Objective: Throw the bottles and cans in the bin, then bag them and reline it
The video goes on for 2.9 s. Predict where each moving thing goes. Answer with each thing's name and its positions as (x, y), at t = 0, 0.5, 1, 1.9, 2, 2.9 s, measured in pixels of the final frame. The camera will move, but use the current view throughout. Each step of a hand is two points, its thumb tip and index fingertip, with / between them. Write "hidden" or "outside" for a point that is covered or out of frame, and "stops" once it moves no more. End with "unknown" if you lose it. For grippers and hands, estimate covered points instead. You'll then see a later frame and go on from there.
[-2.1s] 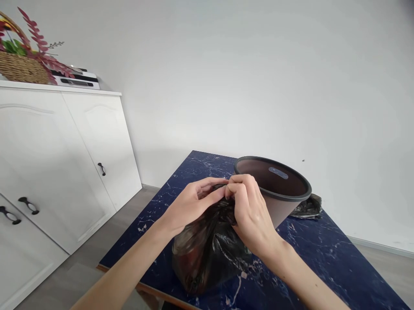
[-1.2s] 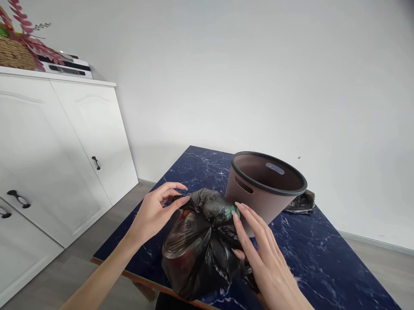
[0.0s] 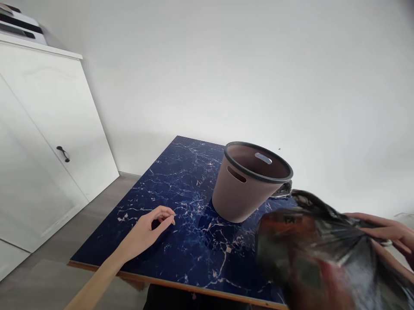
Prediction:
mauve plastic bin with dark rim: (248, 183) (248, 183) (248, 183) (231, 178) (227, 175) (224, 173)

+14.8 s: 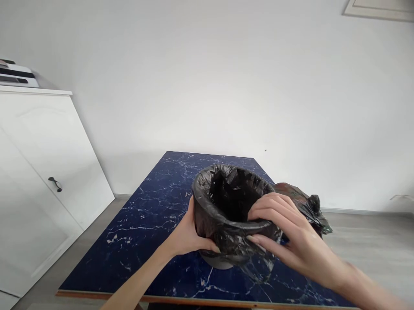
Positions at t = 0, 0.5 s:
mauve plastic bin with dark rim: (228, 226) (232, 181)
empty black bin liner: (232, 207) (233, 166)
left hand: (220, 248)/(199, 187) (189, 209)/(185, 196)
right hand: (252, 235)/(251, 223) (238, 172)/(247, 174)

